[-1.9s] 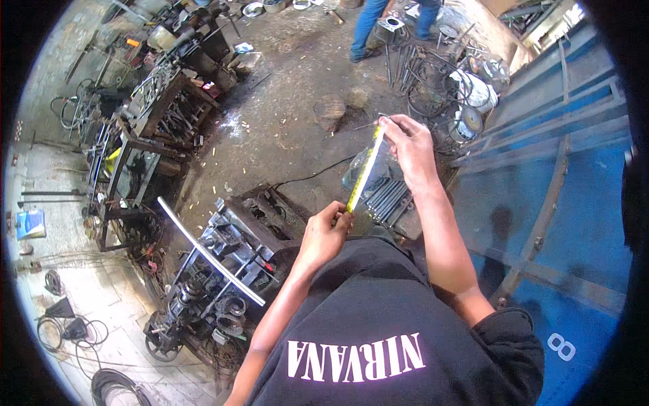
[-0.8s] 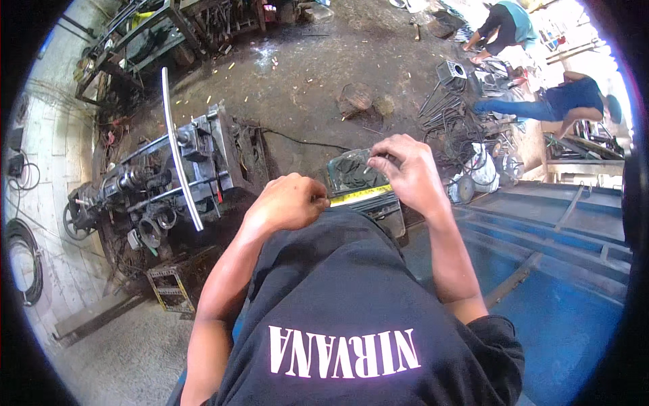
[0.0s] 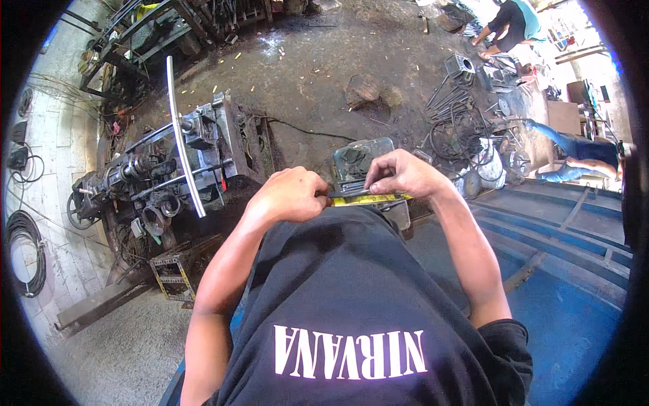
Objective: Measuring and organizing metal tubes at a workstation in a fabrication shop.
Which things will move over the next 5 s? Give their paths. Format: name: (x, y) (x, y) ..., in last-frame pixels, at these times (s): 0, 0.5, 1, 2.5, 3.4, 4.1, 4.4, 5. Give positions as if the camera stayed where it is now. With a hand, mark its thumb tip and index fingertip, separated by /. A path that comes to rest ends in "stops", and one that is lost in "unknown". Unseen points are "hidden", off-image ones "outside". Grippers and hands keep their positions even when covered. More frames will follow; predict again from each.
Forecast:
yellow tape measure: (353, 201) (352, 204) (358, 209) (358, 211) (359, 197) (329, 174) (317, 165) (268, 25)
short thin metal pin: (353, 192) (352, 195) (355, 199) (355, 201) (393, 139) (351, 130) (339, 98) (277, 17)
left hand: (322, 203)/(320, 198) (319, 204)/(316, 200) (322, 208)/(318, 205) (325, 210)/(319, 205) (332, 194)/(325, 188) (347, 160)/(339, 166) (328, 131)/(320, 141) (266, 24)/(272, 24)
right hand: (373, 193)/(369, 188) (370, 194)/(366, 190) (371, 198)/(367, 194) (372, 202)/(368, 197) (396, 147)/(392, 144) (356, 140)/(356, 140) (343, 101)/(343, 101) (279, 14)/(279, 15)

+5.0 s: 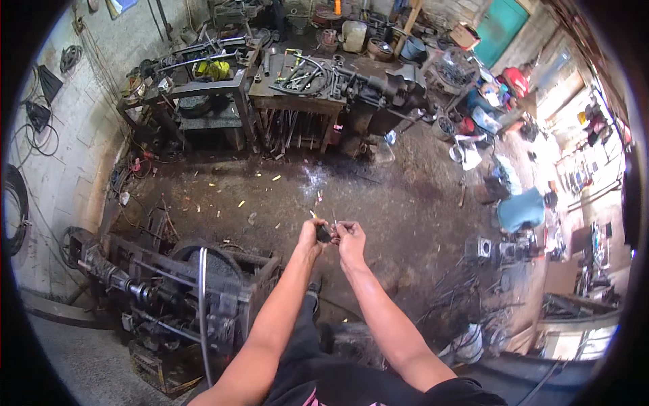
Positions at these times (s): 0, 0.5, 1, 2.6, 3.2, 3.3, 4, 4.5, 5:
yellow tape measure: (322, 233) (312, 62) hidden hidden hidden hidden hidden hidden hidden
short thin metal pin: (336, 224) (349, 188) (368, 301) (271, 403) (284, 394) (283, 393) (278, 392) (268, 386) (245, 382)
bundle of metal tubes: hidden hidden hidden (351, 376) (351, 376) (351, 376) (352, 376) (352, 378) outside
left hand: (321, 219)/(327, 221) (308, 84)/(308, 87) (370, 307)/(370, 304) (274, 404)/(273, 402) (286, 393)/(285, 391) (286, 392)/(285, 391) (280, 391)/(278, 391) (270, 385)/(269, 385) (244, 385)/(242, 383)
right hand: (339, 223)/(339, 223) (354, 192)/(353, 194) (371, 308)/(369, 307) (302, 395)/(302, 393) (338, 369)/(344, 384) (336, 365)/(345, 382) (335, 372)/(337, 380) (342, 376)/(337, 378) outside

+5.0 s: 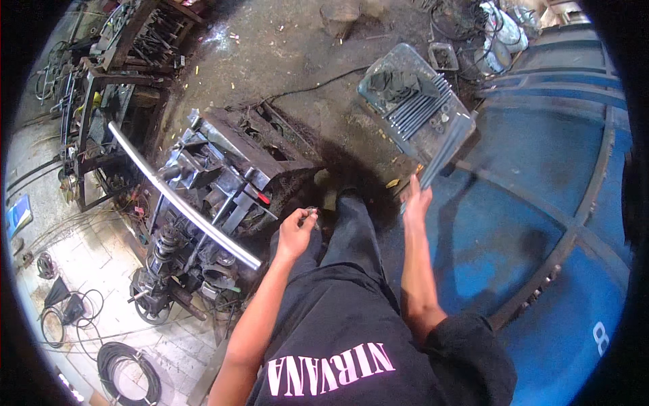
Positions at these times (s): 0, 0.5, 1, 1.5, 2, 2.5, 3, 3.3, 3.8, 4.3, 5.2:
short thin metal pin: (311, 212) (279, 226) hidden hidden hidden hidden hidden hidden hidden hidden hidden
bundle of metal tubes: (436, 165) (408, 169) (354, 167) (360, 173) (365, 152) (366, 144) (355, 159) (348, 162) (347, 156) (351, 156) (384, 132)
long thin metal lever rod: (229, 201) (229, 201) (232, 186) (242, 196) (221, 332) (173, 340) (171, 333) (172, 330) (177, 324) (162, 325) (167, 322)
left hand: (313, 216)/(312, 217) (276, 224)/(282, 224) (265, 206)/(269, 210) (272, 209)/(274, 209) (243, 350)/(251, 351) (195, 354)/(201, 358) (190, 350)/(197, 353) (193, 349)/(199, 352) (196, 346)/(202, 349) (164, 342)/(169, 344) (252, 231)/(258, 228)
right hand: (413, 175)/(416, 183) (385, 172)/(391, 176) (335, 162)/(339, 167) (342, 170)/(346, 174) (346, 146)/(354, 152) (349, 136)/(352, 141) (334, 153)/(339, 155) (327, 156)/(333, 157) (326, 153)/(332, 155) (326, 148)/(333, 156) (363, 125)/(369, 132)

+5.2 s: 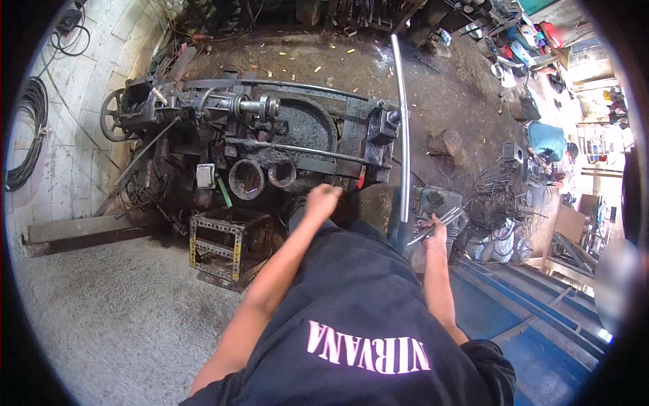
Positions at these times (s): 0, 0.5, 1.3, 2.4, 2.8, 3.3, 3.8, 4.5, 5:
bundle of metal tubes: (436, 226) (449, 239) (428, 217) (413, 215) (409, 223) (357, 236) (350, 232) (377, 102) (368, 138)
red-handled brush: (361, 180) (364, 179) (350, 176) (288, 196) (293, 191) stops
left hand: (336, 189)/(333, 191) (372, 186)/(360, 192) (352, 180)/(344, 186) (292, 196)/(281, 209) (282, 205)/(267, 205) (325, 193)/(314, 200) (337, 206)/(327, 209) (380, 117)/(374, 114) (375, 138)/(375, 127)
right hand: (434, 214)/(434, 220) (448, 226)/(448, 233) (424, 203)/(426, 209) (410, 202)/(412, 208) (400, 230)/(404, 231) (346, 247)/(351, 246) (339, 254)/(343, 250) (358, 119)/(362, 107) (362, 133)/(359, 131)

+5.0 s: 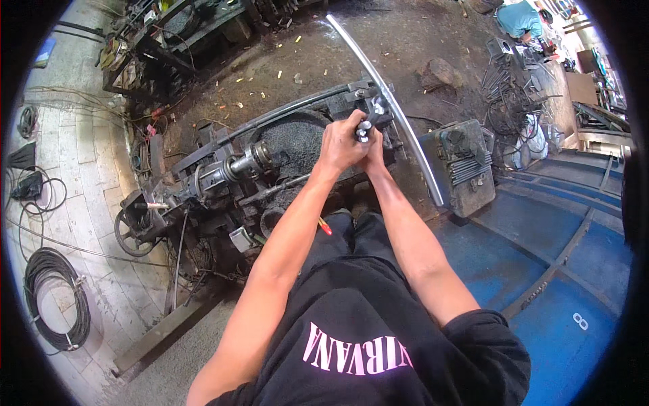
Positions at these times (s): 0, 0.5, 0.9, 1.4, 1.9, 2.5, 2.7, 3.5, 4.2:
short thin metal pin: hidden hidden hidden (369, 190) (350, 191) (341, 190) hidden hidden hidden
bundle of metal tubes: (364, 132) (357, 132) (338, 152) (387, 205) (379, 170) (380, 173) (378, 172) (377, 173) (380, 164)
left hand: (370, 133)/(364, 123) (368, 135)/(358, 129) (359, 142)/(349, 141) (378, 191)/(370, 187) (361, 194)/(355, 188) (352, 192)/(350, 189) (350, 188)/(351, 188) stops
right hand: (355, 128)/(352, 126) (351, 127)/(347, 121) (352, 177)/(357, 170) (392, 234)/(396, 231) (375, 178)/(386, 173) (397, 176)/(392, 175) (404, 186)/(388, 182) (396, 183)/(385, 175) (372, 174)/(384, 172)

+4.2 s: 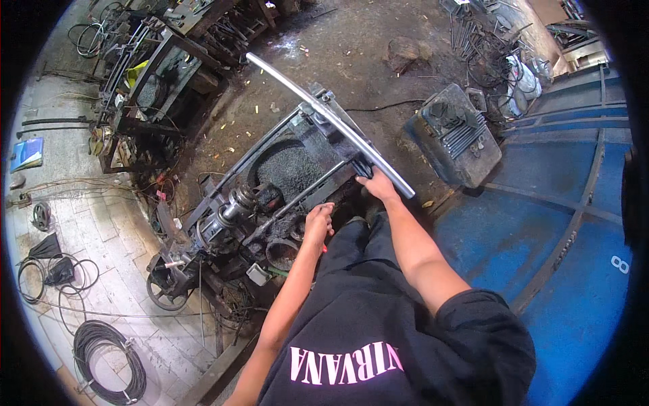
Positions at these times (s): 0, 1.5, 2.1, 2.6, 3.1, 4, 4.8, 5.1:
short thin metal pin: hidden (386, 177) hidden hidden hidden hidden (422, 180) (382, 212)
left hand: (330, 206)/(335, 205) (378, 190)/(375, 184) (388, 198)/(391, 195) (404, 184)/(404, 188) (402, 185)/(399, 189) (386, 203)/(378, 205) (421, 182)/(416, 185) (382, 220)/(379, 221)
right hand: (358, 180)/(371, 173) (428, 135)/(425, 138) (422, 144)/(419, 148) (420, 161)/(416, 165) (417, 168)/(413, 171) (402, 173)/(402, 173) (419, 162)/(417, 164) (386, 198)/(385, 199)

